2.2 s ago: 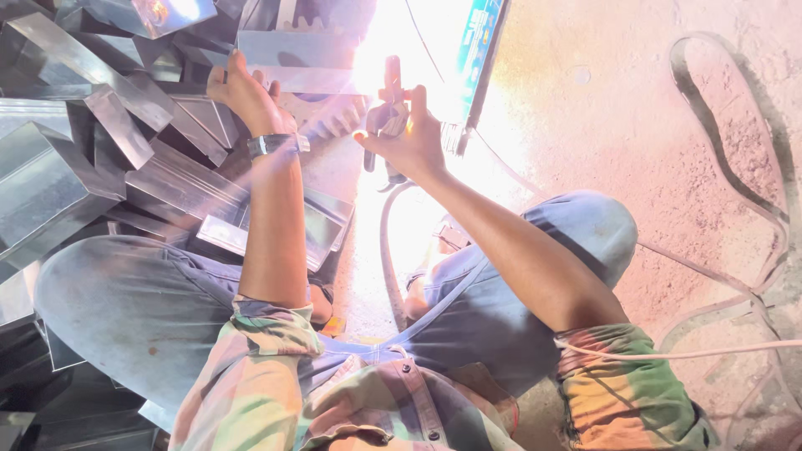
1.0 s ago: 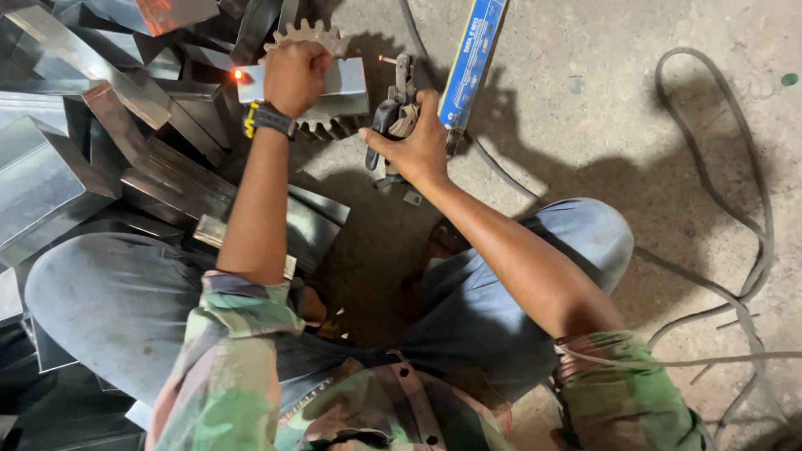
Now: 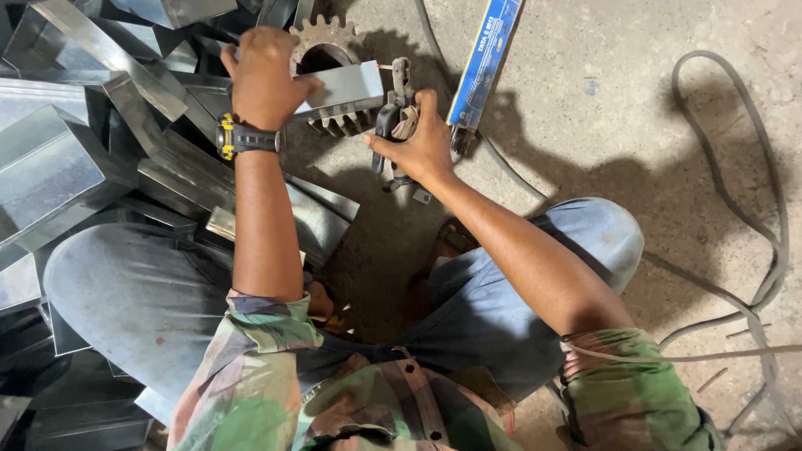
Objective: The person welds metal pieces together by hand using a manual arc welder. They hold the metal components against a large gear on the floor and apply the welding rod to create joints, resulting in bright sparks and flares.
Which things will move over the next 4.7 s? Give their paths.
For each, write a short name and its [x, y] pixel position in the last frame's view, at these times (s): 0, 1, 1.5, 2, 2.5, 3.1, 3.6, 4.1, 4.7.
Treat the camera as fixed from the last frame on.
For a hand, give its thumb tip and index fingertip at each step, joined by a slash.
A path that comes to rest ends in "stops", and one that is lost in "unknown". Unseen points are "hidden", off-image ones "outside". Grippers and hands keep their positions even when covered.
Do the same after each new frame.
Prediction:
welding electrode holder: [396, 119] [402, 104] [405, 105] [429, 105] [438, 107] [438, 114] [439, 101] [401, 117] [381, 129]
small sheet metal box: [321, 91] [318, 89] [318, 100] [277, 60] hidden hidden hidden hidden hidden
small sheet metal box: hidden hidden hidden hidden hidden [209, 53] [258, 22] [307, 64] [301, 55]
left hand: [316, 88]/[297, 44] [294, 59]/[280, 23] [320, 114]/[315, 75] [265, 80]/[265, 51] [222, 25]/outside [228, 58]/[214, 48] [295, 34]/[280, 53] [374, 102]/[355, 99] [246, 85]/[229, 73]
right hand: [369, 138]/[412, 103] [371, 124]/[417, 92] [374, 115]/[424, 89] [398, 106]/[452, 99] [406, 108]/[460, 93] [406, 110]/[459, 99] [404, 102]/[459, 90] [374, 132]/[421, 107] [356, 151]/[395, 117]

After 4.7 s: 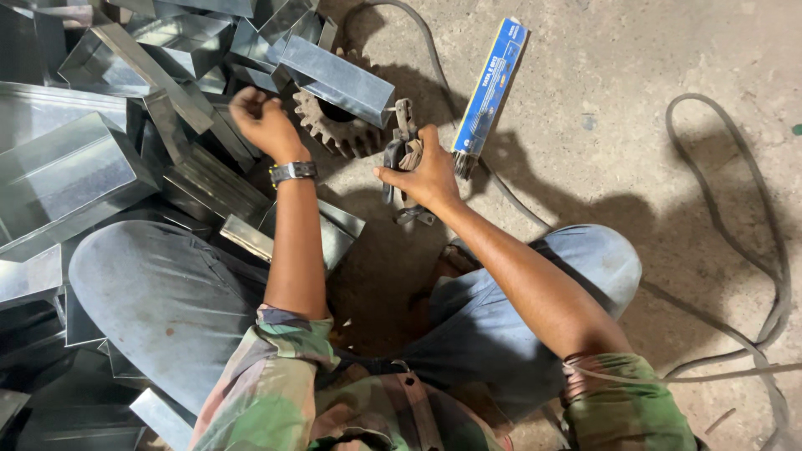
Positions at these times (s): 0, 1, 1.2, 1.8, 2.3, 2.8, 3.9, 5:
small sheet metal box: [336, 81] [336, 81] [336, 81] [336, 81] [336, 81] [336, 81] [338, 88] [332, 115]
left hand: [271, 102]/[257, 91] [245, 101]/[226, 87] [245, 99]/[224, 86] [247, 91]/[233, 89] [251, 97]/[233, 90] [269, 94]/[261, 91] [333, 70]/[326, 64] [307, 56]/[300, 45]
right hand: [377, 172]/[416, 142] [375, 171]/[413, 141] [377, 171]/[411, 140] [377, 171]/[408, 143] [382, 170]/[412, 140] [384, 159]/[424, 127] [382, 162]/[428, 137] [375, 168]/[419, 137]

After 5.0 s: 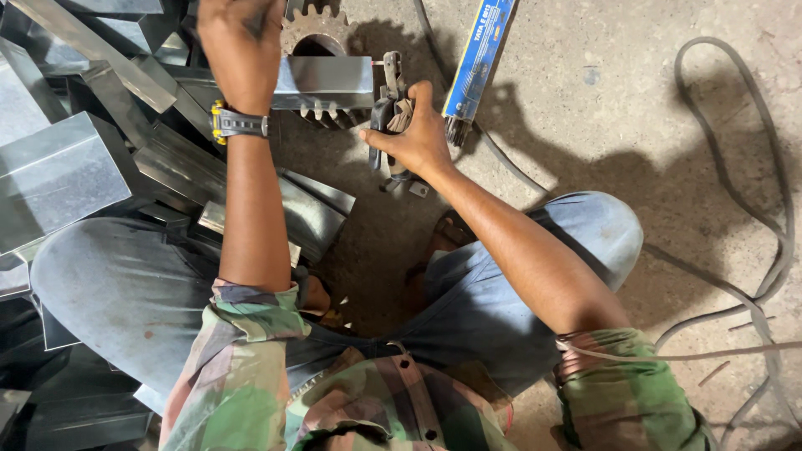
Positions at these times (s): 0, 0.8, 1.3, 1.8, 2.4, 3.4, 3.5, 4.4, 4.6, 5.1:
small sheet metal box: [311, 83] [311, 83] [311, 83] [309, 85] [310, 97] [303, 56] stops
left hand: [277, 11]/outside outside [279, 7]/outside [306, 112]/[298, 78] [310, 70]/[315, 73] [290, 53]/[284, 50] [276, 46]/[268, 53] [190, 33]/[164, 40] [193, 35]/[167, 39] [206, 44]/[182, 48]
right hand: [363, 135]/[408, 98] [369, 133]/[404, 98] [370, 121]/[415, 90] [369, 116]/[419, 87] [368, 124]/[417, 89] [359, 140]/[398, 98] [359, 140]/[399, 97] [362, 134]/[392, 93] [362, 136]/[393, 98] [361, 127]/[398, 88]

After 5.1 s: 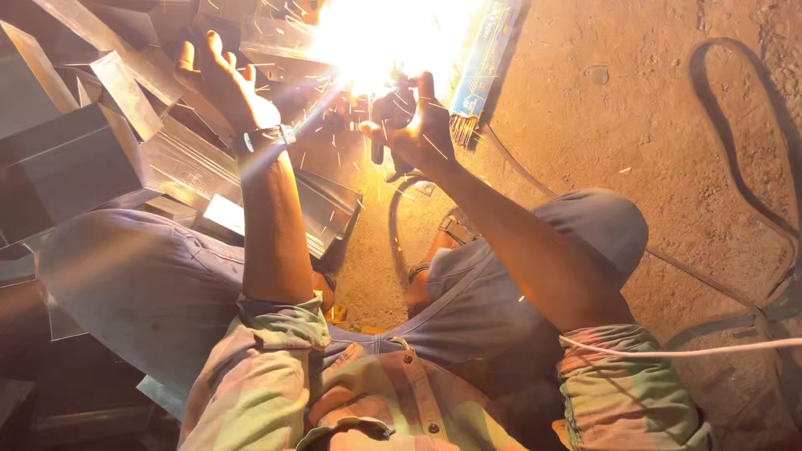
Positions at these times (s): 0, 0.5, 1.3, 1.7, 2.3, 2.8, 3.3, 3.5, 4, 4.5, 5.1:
small sheet metal box: [301, 48] [291, 55] [307, 77] [309, 84] [314, 75] stops
left hand: [212, 44]/[189, 49] [268, 49]/[255, 56] [329, 64]/[331, 52] [324, 59]/[319, 40] [299, 82]/[302, 59] [298, 90]/[302, 60] [299, 92]/[300, 59] [298, 84]/[300, 53] [307, 84]/[294, 60] [296, 90]/[292, 27] [299, 92]/[292, 16]

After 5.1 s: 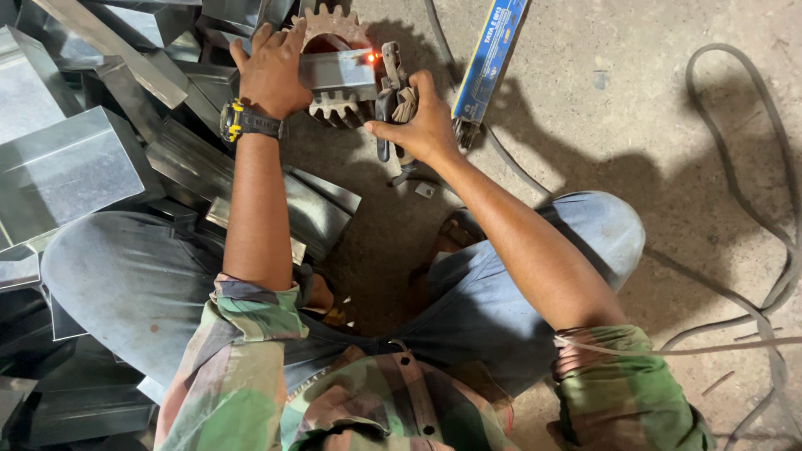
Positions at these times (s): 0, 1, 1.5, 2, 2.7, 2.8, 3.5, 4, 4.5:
welding electrode holder: [395, 100] [399, 104] [427, 80] [452, 86] [450, 80] [452, 85] [431, 102] [411, 99] [382, 102]
small sheet metal box: [316, 73] [320, 69] [316, 78] [329, 124] hidden hidden hidden hidden hidden
small sheet metal box: hidden hidden hidden [139, 13] [139, 13] [139, 13] outside outside [283, 52]
left hand: [304, 95]/[299, 21] [304, 84]/[305, 16] [299, 89]/[305, 38] [349, 137]/[338, 124] outside [224, 63]/[190, 9] [183, 20]/outside outside [267, 34]/[266, 33]
right hand: [368, 127]/[407, 84] [368, 125]/[396, 76] [402, 91]/[437, 73] [441, 74]/[467, 64] [438, 81]/[461, 73] [438, 78]/[463, 66] [419, 96]/[442, 83] [394, 93]/[422, 73] [357, 116]/[397, 84]

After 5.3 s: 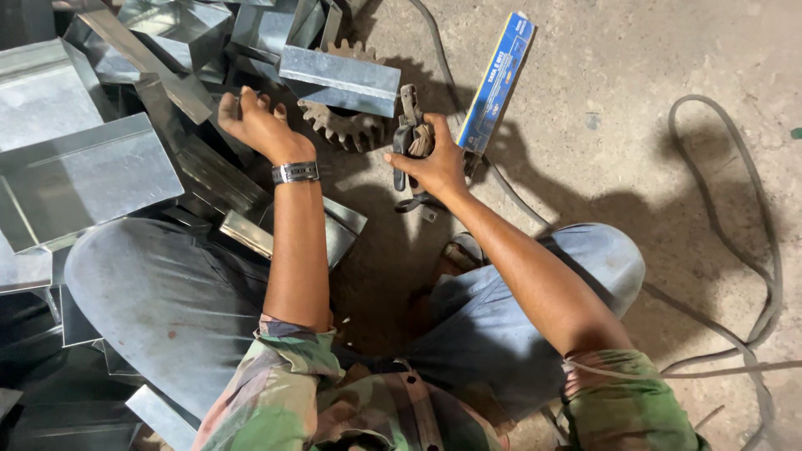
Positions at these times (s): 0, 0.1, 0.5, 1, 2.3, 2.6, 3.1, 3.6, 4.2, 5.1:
left hand: [247, 92]/[233, 96] [250, 91]/[235, 95] [259, 92]/[242, 95] [263, 97]/[250, 97] [262, 102]/[255, 101] [262, 100]/[255, 102] [257, 101]/[254, 102] [264, 102]/[255, 103] stops

